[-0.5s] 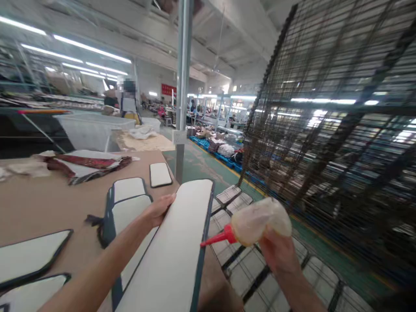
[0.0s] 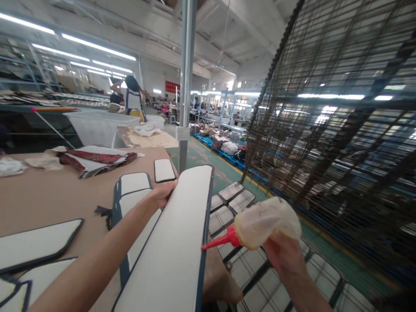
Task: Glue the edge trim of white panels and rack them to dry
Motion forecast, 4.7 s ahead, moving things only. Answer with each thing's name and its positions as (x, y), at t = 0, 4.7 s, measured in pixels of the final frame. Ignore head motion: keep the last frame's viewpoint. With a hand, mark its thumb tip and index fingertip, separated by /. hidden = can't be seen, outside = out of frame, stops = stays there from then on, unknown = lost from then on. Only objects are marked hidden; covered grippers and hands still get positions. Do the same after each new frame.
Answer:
glue squeeze bottle with red nozzle: (261, 224) (229, 241)
long white panel with dark trim: (174, 243) (160, 207)
left hand: (184, 185)/(186, 185) (167, 183)/(168, 179)
right hand: (271, 227)/(266, 201) (242, 235)/(228, 229)

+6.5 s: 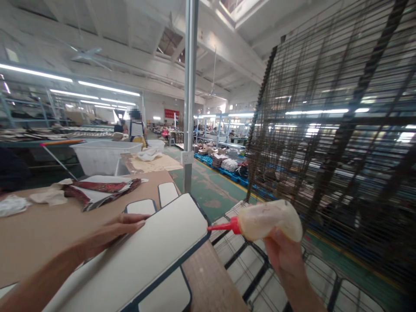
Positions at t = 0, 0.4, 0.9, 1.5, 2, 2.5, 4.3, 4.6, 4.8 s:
glue squeeze bottle with red nozzle: (264, 221) (263, 223) (253, 225) (241, 233) (234, 240) (227, 246) (225, 236) (224, 211) (228, 213)
long white panel with dark trim: (144, 258) (150, 255) (147, 260) (145, 266) (145, 265) (147, 259) (158, 236) (163, 252) (165, 252)
right hand: (273, 224)/(272, 200) (270, 225)/(277, 209) (259, 227)/(267, 210) (248, 236)/(258, 216) (241, 243)/(247, 223) (236, 250)/(242, 227) (230, 239)/(232, 222) (228, 212)/(239, 201) (234, 213)/(243, 203)

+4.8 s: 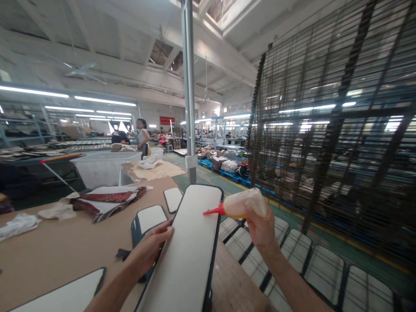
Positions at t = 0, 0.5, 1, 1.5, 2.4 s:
glue squeeze bottle with red nozzle: (240, 205) (219, 263) (230, 227) (228, 225) (227, 238)
long white panel with dark trim: (187, 247) (178, 243) (185, 249) (180, 250) (195, 248)
left hand: (180, 228)/(179, 218) (169, 233)/(164, 220) (173, 239)/(171, 224) (168, 238)/(164, 225) (189, 233)/(182, 223)
right hand: (247, 205)/(252, 196) (227, 262)/(231, 235) (233, 232)/(237, 219) (234, 226)/(238, 215) (230, 239)/(237, 222)

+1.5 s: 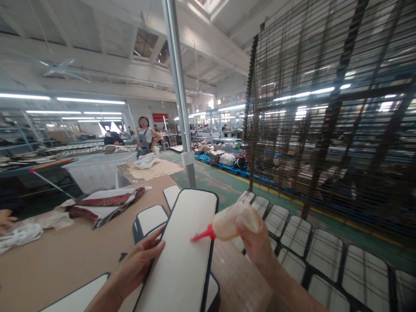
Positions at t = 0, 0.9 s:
glue squeeze bottle with red nozzle: (231, 223) (232, 236)
long white panel with dark trim: (183, 251) (199, 247)
left hand: (169, 242)/(165, 227) (191, 234)/(184, 223)
right hand: (238, 224)/(241, 211) (235, 236)/(240, 218)

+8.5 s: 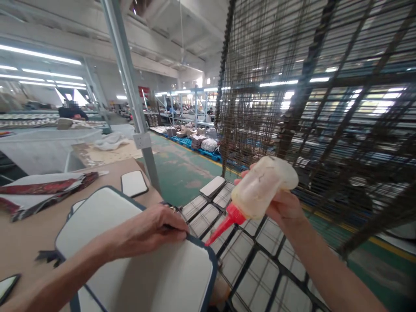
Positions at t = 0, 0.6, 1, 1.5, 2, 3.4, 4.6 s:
glue squeeze bottle with red nozzle: (259, 189) (226, 180) (217, 184) (223, 196) (224, 201) (222, 219) (218, 196)
long white panel with dark trim: (140, 264) (111, 240) (96, 243) (93, 253) (91, 263) (67, 272) (118, 243)
left hand: (186, 235)/(181, 250) (165, 225)/(165, 237) (152, 224)/(151, 238) unknown
right hand: (267, 189)/(256, 166) (228, 179)/(224, 162) (218, 183)/(218, 164) (222, 195)/(228, 167) (228, 205)/(233, 178) (227, 223)/(227, 184) (223, 197)/(231, 184)

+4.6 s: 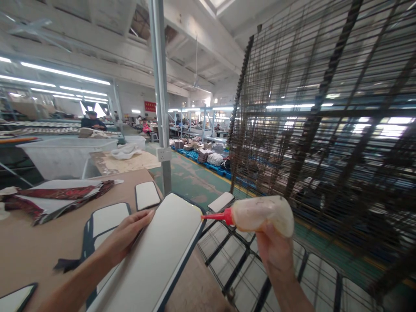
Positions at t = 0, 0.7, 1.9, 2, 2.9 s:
glue squeeze bottle with red nozzle: (257, 215) (246, 213) (238, 228) (239, 228) (248, 242)
long white panel with dark trim: (156, 256) (159, 259) (154, 264) (153, 265) hidden
left hand: (163, 218)/(158, 219) (155, 223)/(156, 230) unknown
right hand: (266, 217)/(269, 204) (252, 215)/(254, 202) (246, 229)/(244, 216) (247, 231)/(246, 218) (257, 246)/(253, 215)

